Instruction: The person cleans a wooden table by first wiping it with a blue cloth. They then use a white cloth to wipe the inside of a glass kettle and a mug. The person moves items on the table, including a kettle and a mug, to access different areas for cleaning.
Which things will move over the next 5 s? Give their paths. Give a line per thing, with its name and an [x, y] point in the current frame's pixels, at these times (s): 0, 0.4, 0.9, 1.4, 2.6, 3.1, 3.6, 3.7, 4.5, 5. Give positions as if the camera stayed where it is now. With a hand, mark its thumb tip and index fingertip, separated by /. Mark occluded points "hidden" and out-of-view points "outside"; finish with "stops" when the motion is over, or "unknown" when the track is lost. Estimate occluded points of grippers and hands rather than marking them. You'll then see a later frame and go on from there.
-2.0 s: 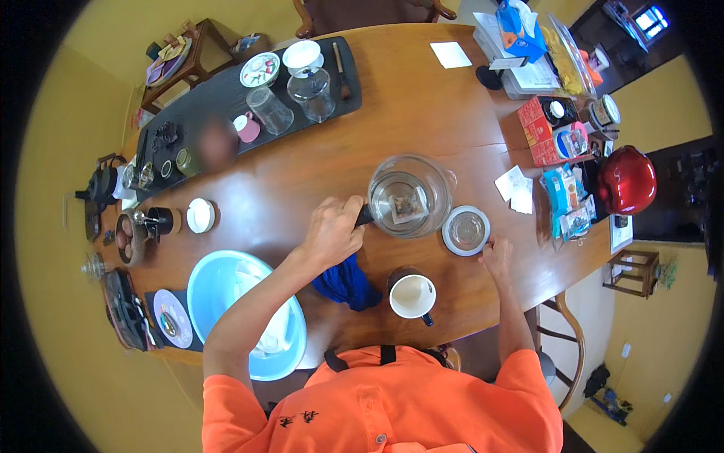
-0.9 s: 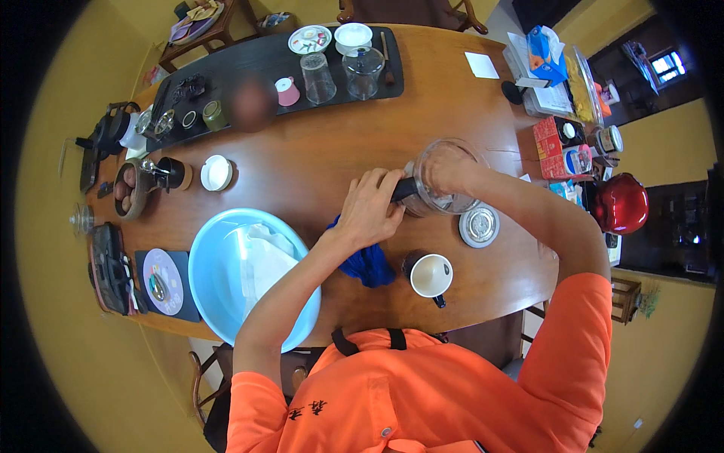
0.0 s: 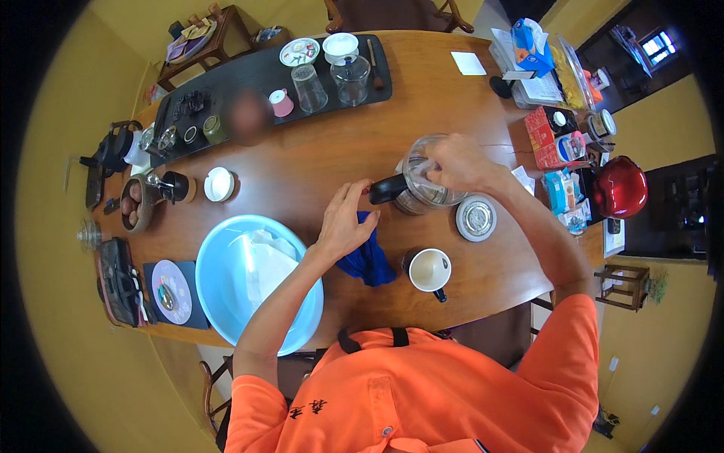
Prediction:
glass kettle with black handle: [430, 178] [428, 177] [418, 191] [408, 244] [413, 240] [409, 236] [427, 224] [422, 209] [411, 169] [384, 163]
tea bag: [421, 170] [431, 169] [473, 157] [467, 233] hidden hidden [448, 223] [451, 208] [447, 172] [426, 154]
left hand: [374, 211]/[368, 183] [388, 200]/[380, 192] [367, 188]/[360, 181] [376, 229]/[371, 224] [443, 274]/[446, 263] [441, 271]/[446, 258] [405, 197]/[405, 191] [395, 181]/[390, 176] [369, 156]/[364, 155] [338, 160]/[336, 148]
right hand: [434, 171]/[436, 162] [443, 165]/[450, 159] [483, 155]/[483, 160] [474, 236]/[475, 244] [449, 272]/[461, 271] [448, 268]/[458, 263] [453, 227]/[454, 235] [455, 212]/[458, 218] [454, 173]/[457, 182] [439, 154]/[441, 166]

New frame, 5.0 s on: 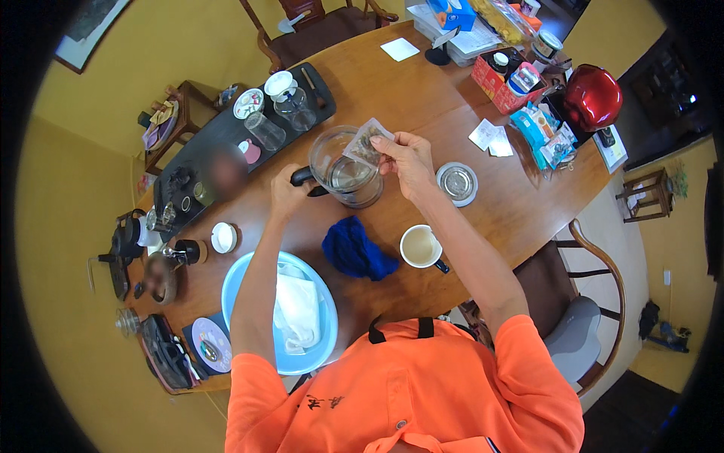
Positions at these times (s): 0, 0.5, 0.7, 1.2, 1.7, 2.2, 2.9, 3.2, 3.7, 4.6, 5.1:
tea bag: [368, 144] [390, 157] [394, 175] [448, 274] [551, 388] [571, 445] outside outside outside hidden hidden
dark patterned mug with white interior: [421, 246] [421, 246] [417, 246] [425, 293] [544, 395] [569, 440] outside outside outside [557, 443] outside
left hand: [309, 180]/[303, 171] [407, 257]/[386, 241] [411, 247]/[397, 232] [424, 275]/[429, 267] [538, 383]/[538, 366] [566, 435]/[563, 427] outside outside [562, 450]/[561, 449] [554, 438]/[555, 433] [552, 452]/[548, 451]
right hand: [377, 138]/[385, 148] [397, 152]/[404, 161] [403, 171]/[407, 179] [452, 279]/[451, 281] [551, 392]/[550, 387] [567, 449]/[567, 447] outside outside outside [541, 448]/[541, 448] outside

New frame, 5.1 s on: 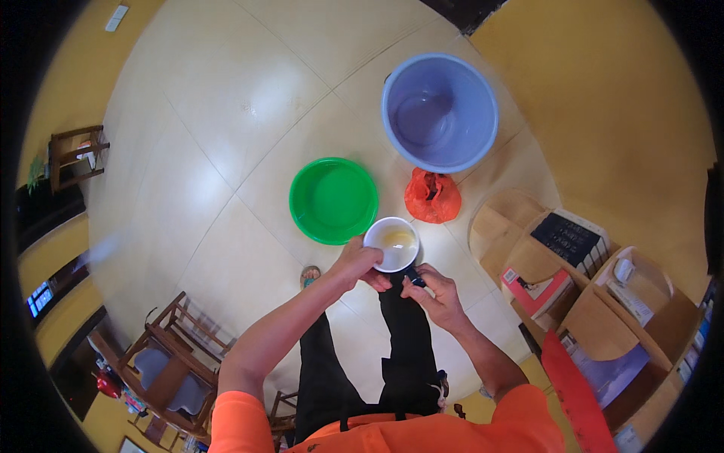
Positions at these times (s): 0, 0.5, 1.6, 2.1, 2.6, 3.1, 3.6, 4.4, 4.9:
dark patterned mug with white interior: [391, 246] [468, 180] [427, 185] [378, 193] [371, 196] [380, 229] [463, 149] [495, 129] [416, 191]
left hand: [380, 259]/[388, 249] [379, 241]/[383, 236] [344, 312]/[352, 306] [337, 318]/[343, 313] [331, 316]/[337, 311] [321, 325]/[329, 318] [337, 321]/[346, 312] [335, 312]/[344, 305] [325, 307]/[333, 301]
right hand: [409, 290]/[409, 289] [480, 197]/[478, 218] [422, 202]/[425, 214] [350, 208]/[360, 210] [354, 209]/[360, 215] [372, 246]/[385, 253] [457, 165]/[464, 183] [476, 132]/[481, 140] [401, 215]/[409, 220]

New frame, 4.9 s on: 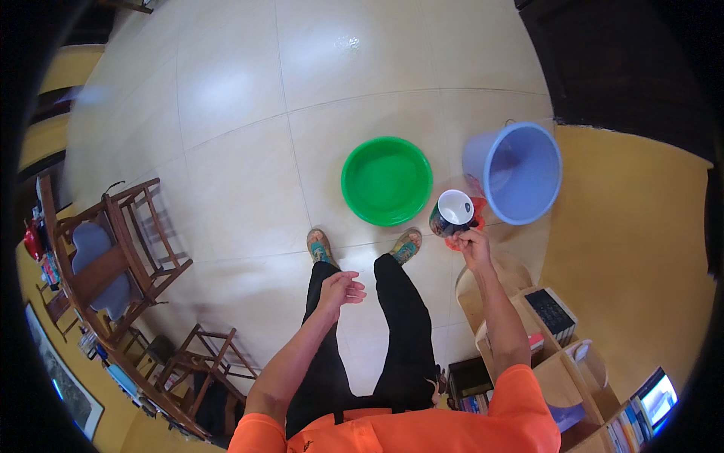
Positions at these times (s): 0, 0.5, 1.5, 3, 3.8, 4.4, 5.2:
dark patterned mug with white interior: [452, 212] [431, 195] [420, 197] [419, 202] stops
green plastic basin: [387, 181] [387, 181] [387, 181] [386, 180] [339, 232] [157, 408] [113, 395]
left hand: [349, 277]/[357, 275] [331, 224]/[337, 224] [330, 248]/[337, 247] [348, 197]/[342, 184] [300, 263]/[292, 253] [186, 422]/[177, 412] [137, 413]/[135, 410]
right hand: [464, 232]/[469, 239] [435, 213]/[432, 216] [407, 207]/[415, 210] [429, 188]/[442, 176] [410, 228]/[408, 214] [155, 388]/[144, 376] [97, 368]/[96, 364]

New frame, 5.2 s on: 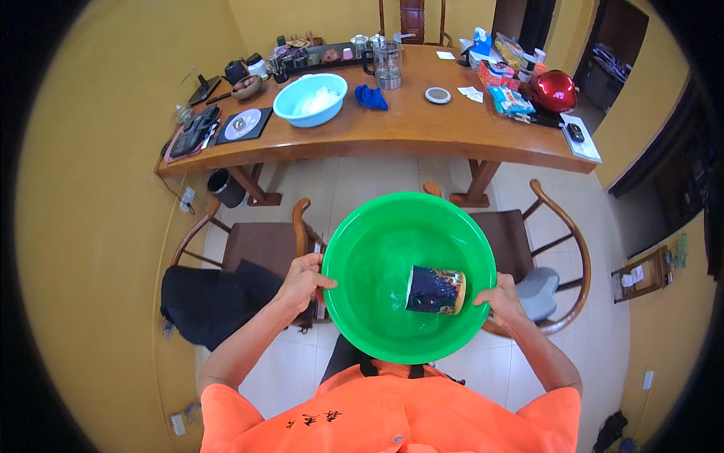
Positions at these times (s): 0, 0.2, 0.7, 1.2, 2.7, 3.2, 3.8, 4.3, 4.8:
dark patterned mug with white interior: [436, 290] [436, 290] [436, 290] [436, 290] [448, 129] [442, 138] [449, 131] [452, 95] [416, 33]
green plastic basin: [408, 277] [401, 219] [413, 147] [434, 126] [423, 95] stops
left hand: [334, 281]/[335, 269] [337, 222]/[340, 212] [363, 145]/[365, 140] [389, 118]/[393, 115] [354, 77]/[357, 77] [363, 67]/[361, 57] [379, 70]/[374, 73] [381, 71]/[376, 75] [383, 74]/[377, 78]
right hand: [476, 299]/[472, 283] [465, 252]/[462, 239] [462, 186]/[461, 176] [467, 160]/[467, 155] [446, 108]/[439, 103] [441, 112]/[444, 115] [454, 107]/[456, 115] [458, 77]/[460, 85] [427, 26]/[429, 36]

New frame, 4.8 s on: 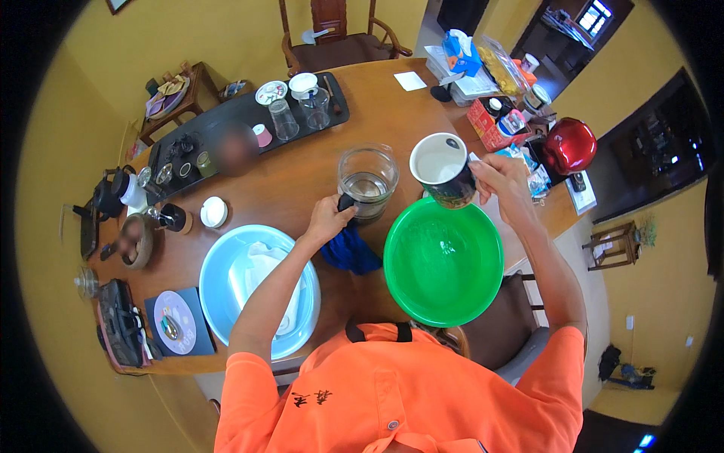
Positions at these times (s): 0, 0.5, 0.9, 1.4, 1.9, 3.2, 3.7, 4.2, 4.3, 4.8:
dark patterned mug with white interior: [443, 170] [409, 151] [405, 137] [444, 175] [458, 250] [455, 268] stops
white cloth: [271, 283] [271, 283] [271, 283] [271, 283] [271, 283] [257, 291] [261, 282] [262, 289] [263, 289] [263, 282]
left hand: [354, 208]/[346, 214] [359, 210]/[348, 214] [359, 208]/[348, 211] [356, 209]/[346, 213] [310, 207]/[304, 200] [226, 299]/[228, 280] [226, 279]/[234, 262] [242, 268]/[240, 265] [249, 267]/[244, 265] [250, 266]/[242, 265]
right hand: [477, 165]/[476, 183] [414, 151]/[427, 149] [399, 161]/[415, 159] [482, 162]/[484, 185] [458, 261]/[466, 261] [252, 261]/[239, 284] [259, 297]/[250, 299] [253, 306]/[255, 307] [255, 309]/[258, 306] [266, 306]/[269, 291]

